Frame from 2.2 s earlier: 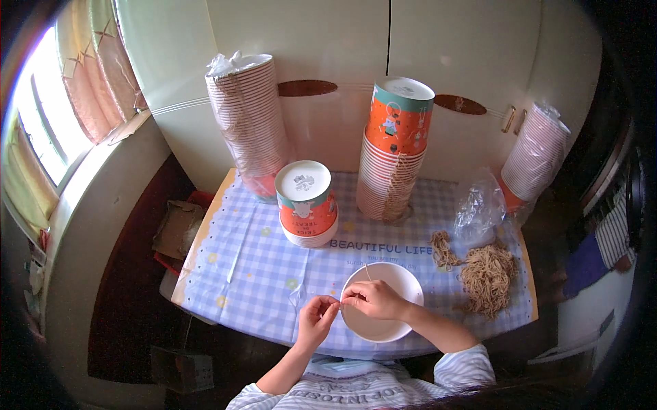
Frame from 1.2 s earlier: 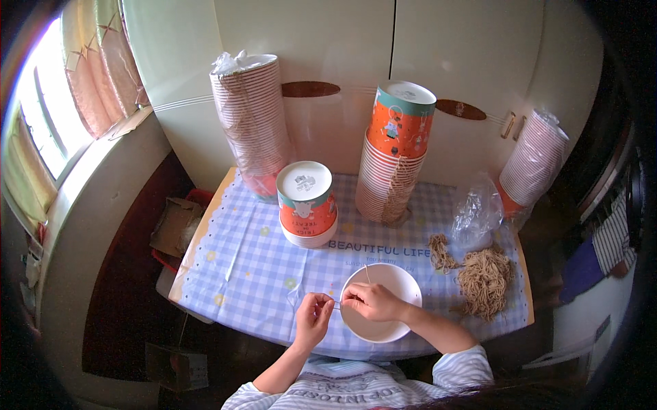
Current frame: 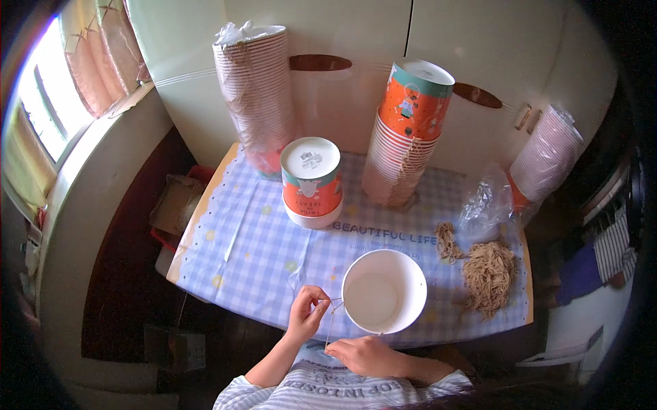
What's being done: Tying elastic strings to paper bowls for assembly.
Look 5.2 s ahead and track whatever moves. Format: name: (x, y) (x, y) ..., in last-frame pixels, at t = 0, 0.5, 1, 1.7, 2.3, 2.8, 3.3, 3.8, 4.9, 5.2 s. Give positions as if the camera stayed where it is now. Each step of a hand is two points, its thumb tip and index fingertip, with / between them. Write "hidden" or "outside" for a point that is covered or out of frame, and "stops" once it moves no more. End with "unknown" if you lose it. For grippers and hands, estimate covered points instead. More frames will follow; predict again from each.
orange paper bucket with white inside: (384, 292) (374, 271) (374, 271) (376, 270) (375, 270) (375, 270) (378, 279) (386, 287) stops
piece of tan twine string: (331, 322) (362, 307) (362, 320) (366, 318) (366, 318) (368, 332) (444, 309) (421, 300) (377, 275) (370, 254)
left hand: (327, 302)/(324, 299) (329, 315)/(328, 311) (344, 325)/(344, 321) (348, 308)/(350, 308) (349, 304)/(346, 305) (326, 292)/(337, 278) (353, 319)/(367, 311) (382, 321)/(383, 307) (356, 261)/(359, 255) (352, 254)/(361, 252)
right hand: (335, 355)/(332, 350) (348, 342)/(348, 338) (338, 352)/(339, 351) (339, 357)/(344, 357) (339, 358)/(343, 356) (401, 347)/(397, 344) (511, 301)/(518, 281) (447, 284)/(461, 240) (377, 264)/(379, 262) (375, 257)/(377, 258)

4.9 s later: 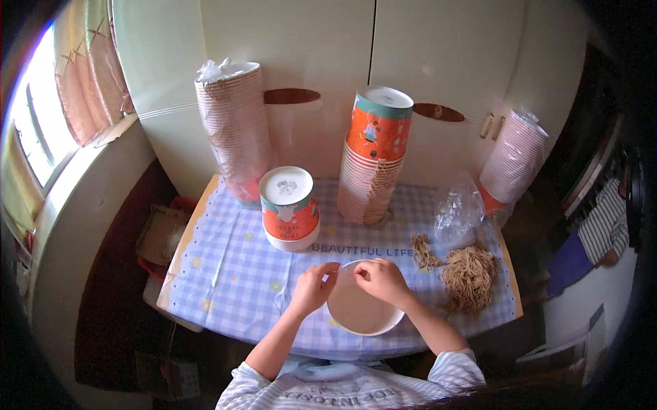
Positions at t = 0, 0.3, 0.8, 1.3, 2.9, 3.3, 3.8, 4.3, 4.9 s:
piece of tan twine string: (357, 287) (349, 270) (348, 269) (339, 276) (338, 289) (349, 289) (376, 293) (342, 288) (354, 285)
left hand: (337, 276)/(338, 271) (333, 271)/(341, 269) (334, 271)/(342, 268) (333, 279)/(339, 272) (321, 288)/(322, 291) (325, 294)/(328, 292) (330, 296)/(330, 298) (327, 296)/(327, 297) (325, 297)/(324, 296)
right hand: (356, 277)/(358, 275) (354, 272)/(356, 272) (353, 270)/(357, 271) (343, 278)/(345, 278) (348, 290)/(336, 272) (333, 289)/(326, 282) (339, 298)/(332, 282) (342, 286)/(338, 280) (342, 307)/(344, 305)

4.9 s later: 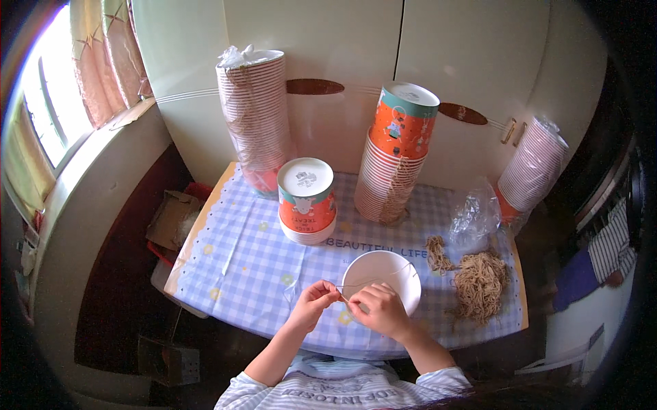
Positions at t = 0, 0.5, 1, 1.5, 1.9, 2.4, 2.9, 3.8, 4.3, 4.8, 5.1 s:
piece of tan twine string: (368, 283) (371, 285) (376, 292) (351, 299) (349, 300) (346, 299) (346, 299) (354, 299) stops
left hand: (337, 293)/(335, 292) (342, 299)/(340, 296) (337, 298)/(333, 290) (338, 305)/(337, 300) (339, 309)/(342, 306) (337, 305)/(338, 294) (338, 305)/(338, 299) (343, 304)/(346, 302) (346, 306)/(347, 299) (344, 301)/(344, 300) (344, 300)/(343, 301)
right hand: (353, 305)/(356, 303) (347, 304)/(350, 294) (346, 303)/(348, 293) (346, 303)/(352, 288) (345, 303)/(352, 288) (345, 303)/(352, 288) (345, 303)/(351, 289) (354, 301)/(351, 293) stops

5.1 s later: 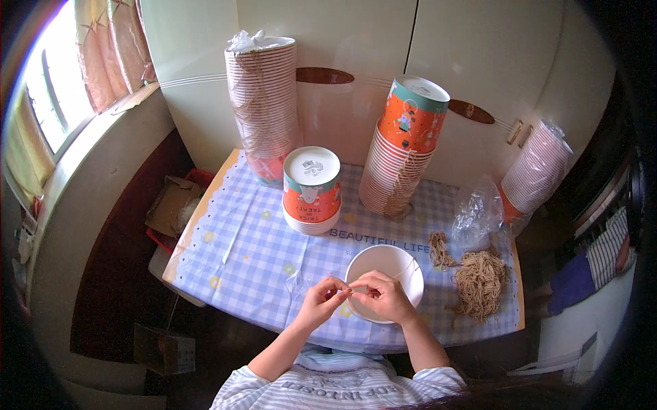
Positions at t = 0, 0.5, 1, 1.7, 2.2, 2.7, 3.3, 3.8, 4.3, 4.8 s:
piece of tan twine string: (359, 291) (355, 292) (355, 292) (351, 292) (352, 293) (352, 292) (350, 293) (349, 293) (352, 293) (393, 299)
left hand: (347, 292)/(346, 293) (346, 291)/(347, 292) (346, 296)/(348, 291) (341, 289)/(339, 288) (346, 296)/(345, 293) (347, 291)/(346, 290) (343, 285)/(341, 286) (341, 292)/(339, 284) (347, 299)/(346, 294) (339, 303)/(336, 298)
right hand: (356, 295)/(354, 287) (357, 294)/(357, 286) (355, 292)/(356, 289) (356, 290)/(356, 288) (356, 290)/(356, 288) (356, 291)/(355, 288) (356, 293)/(357, 292) (356, 293)/(356, 291) (354, 293)/(356, 278) (350, 322)/(352, 311)

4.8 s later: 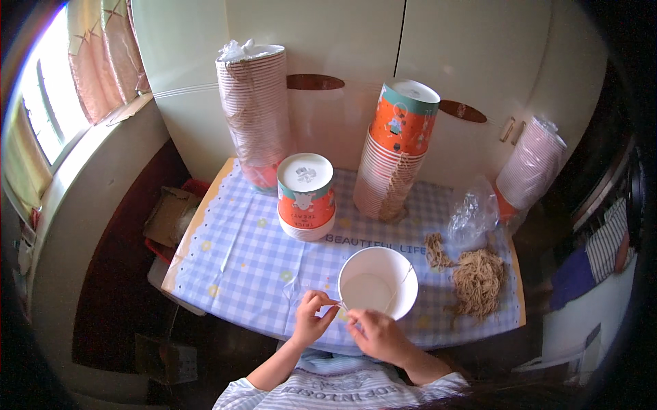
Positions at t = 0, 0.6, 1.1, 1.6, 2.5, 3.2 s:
orange paper bucket with white inside: (378, 284) (368, 273) (366, 272) (367, 272) (367, 272) (347, 306)
piece of tan twine string: (390, 301) (392, 289) (390, 289) (387, 291) (390, 291) (382, 276)
left hand: (336, 308)/(333, 303) (339, 314)/(339, 309) (344, 312)/(344, 313) (342, 303)/(342, 305) (332, 303)/(327, 306) (299, 342)/(279, 285)
right hand: (348, 327)/(349, 315) (348, 326)/(351, 325) (348, 329)/(351, 329) (348, 334)/(352, 335) (358, 330)/(363, 321) (399, 282)/(396, 278)

